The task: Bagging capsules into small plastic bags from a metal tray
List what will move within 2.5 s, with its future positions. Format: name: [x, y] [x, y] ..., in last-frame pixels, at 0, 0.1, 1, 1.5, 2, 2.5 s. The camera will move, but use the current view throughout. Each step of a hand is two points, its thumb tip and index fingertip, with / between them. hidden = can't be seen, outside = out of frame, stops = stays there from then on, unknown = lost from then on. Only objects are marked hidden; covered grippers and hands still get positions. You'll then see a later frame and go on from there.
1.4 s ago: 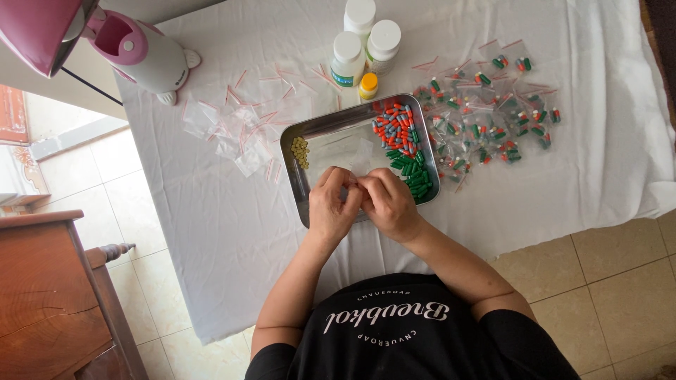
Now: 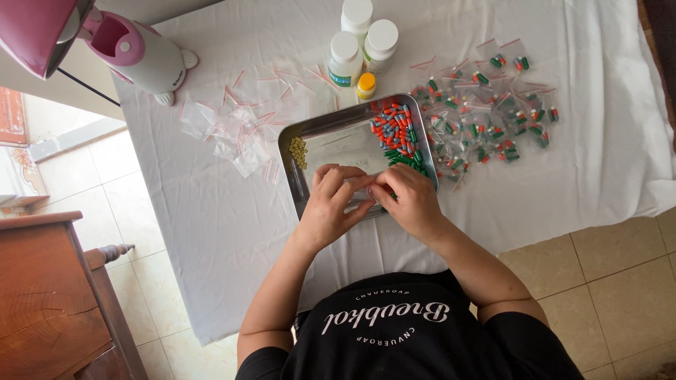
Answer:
small clear plastic zip bag: [362, 192] [362, 192] [347, 186] [352, 182] [355, 184] [338, 179]
left hand: [371, 198]/[372, 177] [372, 198]/[372, 179] [356, 190]/[351, 171] [361, 189]/[356, 166] [363, 188]/[360, 169] [344, 180]/[337, 162]
right hand: [369, 183]/[380, 189] [368, 183]/[380, 189] [400, 170]/[399, 164] [393, 169]/[398, 164] [368, 179]/[366, 174] [370, 133]/[378, 123]

